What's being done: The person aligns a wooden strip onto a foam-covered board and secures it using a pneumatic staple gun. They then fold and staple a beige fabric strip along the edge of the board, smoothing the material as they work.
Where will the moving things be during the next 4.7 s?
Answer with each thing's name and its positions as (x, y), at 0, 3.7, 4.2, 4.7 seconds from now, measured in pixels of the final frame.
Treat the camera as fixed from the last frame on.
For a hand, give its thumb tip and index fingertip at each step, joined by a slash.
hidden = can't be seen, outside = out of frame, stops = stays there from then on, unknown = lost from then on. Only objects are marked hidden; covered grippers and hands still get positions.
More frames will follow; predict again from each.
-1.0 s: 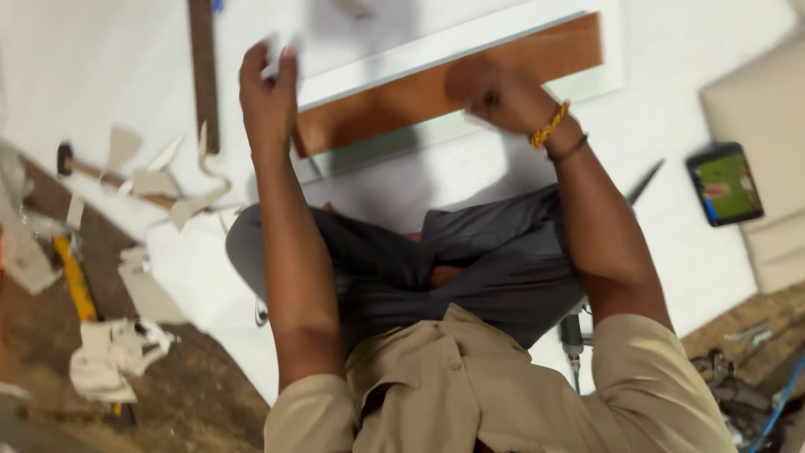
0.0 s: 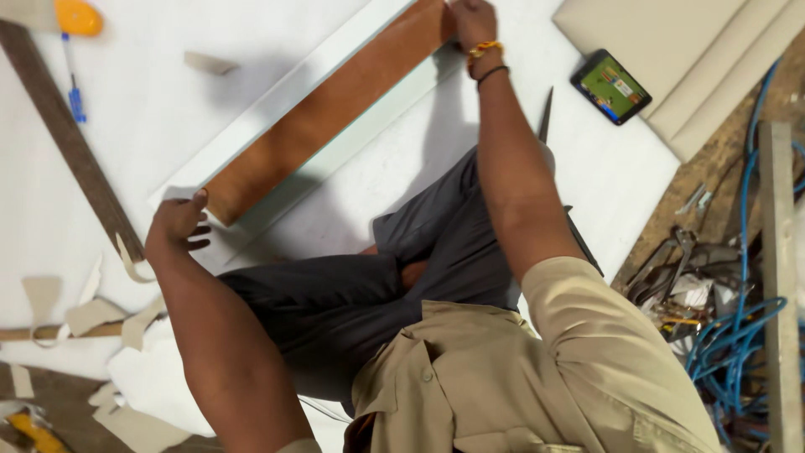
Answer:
wooden strip with teal foam backing: (330, 109) (307, 99) stops
left hand: (205, 191)/(203, 205) (267, 154)/(250, 144) stops

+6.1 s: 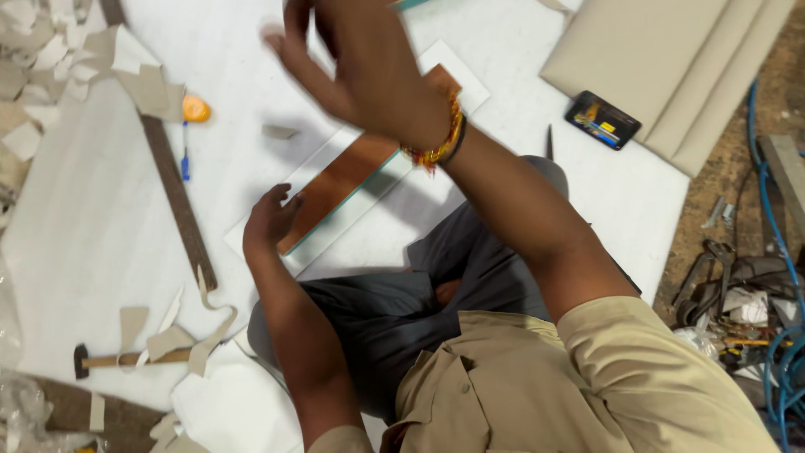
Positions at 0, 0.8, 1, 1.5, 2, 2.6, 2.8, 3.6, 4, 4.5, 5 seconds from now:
left hand: (302, 197)/(287, 188) (519, 396)/(539, 387) (553, 417)/(601, 420) (582, 320)/(612, 292) (517, 394)/(575, 425) (604, 338)/(643, 348) (606, 337)/(636, 348) (558, 224)/(566, 206) (536, 236)/(532, 223) (434, 202)/(443, 220) (402, 222)/(395, 220)
right hand: (297, 60)/(316, 50) (407, 261)/(411, 253) (405, 263)/(408, 254) (401, 264)/(406, 258) (398, 267)/(400, 263) (395, 272)/(395, 269) (394, 281)/(394, 276) (397, 286)/(399, 285) (407, 287)/(408, 287) (391, 277)/(390, 277) (398, 288)/(394, 288)

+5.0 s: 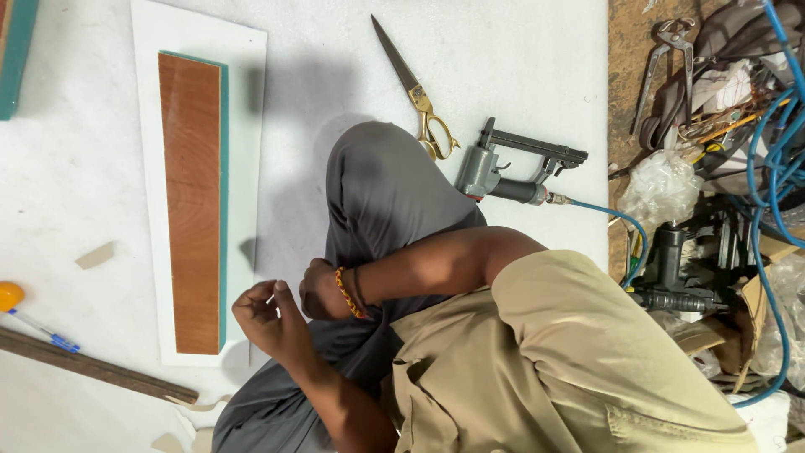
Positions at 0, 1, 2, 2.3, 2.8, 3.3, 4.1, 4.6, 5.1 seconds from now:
left hand: (276, 285)/(267, 291) (326, 280)/(276, 267) (234, 316)/(220, 304) (236, 313)/(221, 304) (251, 306)/(233, 296) (253, 303)/(234, 293) (242, 304)/(225, 295) stops
right hand: (335, 308)/(332, 306) (234, 244)/(233, 264) (253, 307)/(254, 304) (245, 309)/(255, 301) (247, 313)/(278, 296) (258, 309)/(276, 298) (260, 306)/(272, 299) (266, 301)/(271, 298) (268, 300)/(267, 297)

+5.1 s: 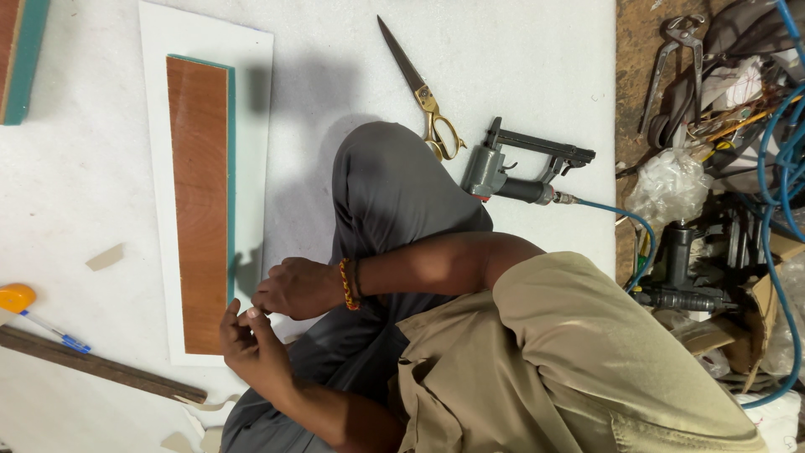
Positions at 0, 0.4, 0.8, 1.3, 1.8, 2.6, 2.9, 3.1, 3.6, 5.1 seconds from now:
left hand: (254, 309)/(237, 303) (260, 308)/(243, 297) (254, 310)/(239, 298) (255, 309)/(240, 300) (255, 307)/(241, 297) (254, 307)/(240, 298) (258, 306)/(246, 294) (259, 302)/(244, 291) (258, 302)/(244, 293) (212, 238)/(203, 234)
right hand: (276, 306)/(275, 303) (265, 323)/(281, 302) (262, 319)/(284, 299) (271, 311)/(284, 301) (270, 309)/(286, 298) (278, 302)/(278, 301) (268, 324)/(286, 297) (265, 319)/(292, 298) (276, 300)/(288, 296) (281, 252)/(277, 242)

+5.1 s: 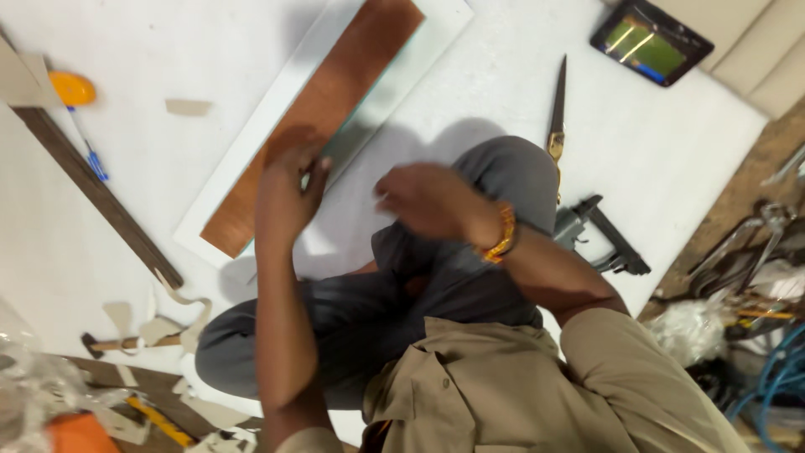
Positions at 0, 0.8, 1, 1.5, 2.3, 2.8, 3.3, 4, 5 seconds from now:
wooden strip with teal foam backing: (320, 113) (315, 121) (313, 116) (312, 117) (309, 130) stops
beige fabric strip with white backing: (358, 130) (301, 109) (303, 110) (305, 117) (293, 107) (299, 103) (299, 107) stops
grey and red pneumatic staple gun: (591, 239) (591, 239) (591, 239) (591, 239) (591, 239) (591, 239) (598, 257) (497, 65) (469, 46)
left hand: (328, 160)/(320, 151) (411, 15)/outside (412, 16)/outside (408, 20)/outside (410, 39)/(401, 34) (395, 34)/(398, 31) (400, 37)/(398, 37) (392, 29)/(397, 23) (395, 25)/(393, 24)
right hand: (386, 208)/(386, 197) (456, 42)/(472, 20) (453, 41)/(474, 32) (463, 60)/(471, 80) (421, 16)/(433, 32) (572, 116)/(578, 146) (575, 283)/(586, 263) (500, 93)/(505, 66) (483, 76)/(487, 45)

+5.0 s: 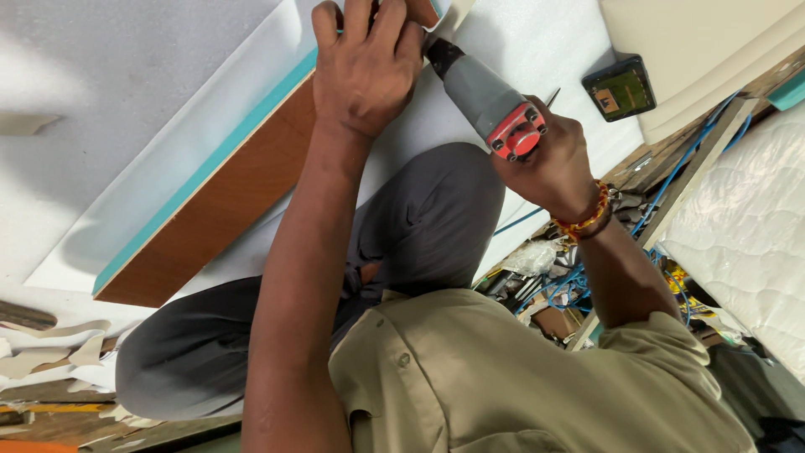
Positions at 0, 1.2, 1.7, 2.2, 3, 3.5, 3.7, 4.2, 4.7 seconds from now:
wooden strip with teal foam backing: (258, 157) (251, 162) (252, 157) (250, 161) (250, 174) (244, 177) (241, 179) (242, 173) (233, 169)
beige fabric strip with white backing: (214, 111) (202, 111) (204, 107) (204, 116) (202, 128) (199, 131) (197, 134) (198, 126) (181, 131)
grey and red pneumatic staple gun: (491, 103) (518, 70) (505, 91) (505, 91) (511, 71) (549, 49) (474, 42) outside outside
left hand: (399, 36)/(398, 36) (387, 18)/outside (398, 12)/outside (390, 11)/outside (397, 33)/(401, 30) (402, 36)/(404, 32) (405, 44)/(406, 38) (401, 37)/(403, 32) (406, 21)/(402, 14)
right hand: (496, 142)/(510, 109) (496, 113)/(515, 97) unknown

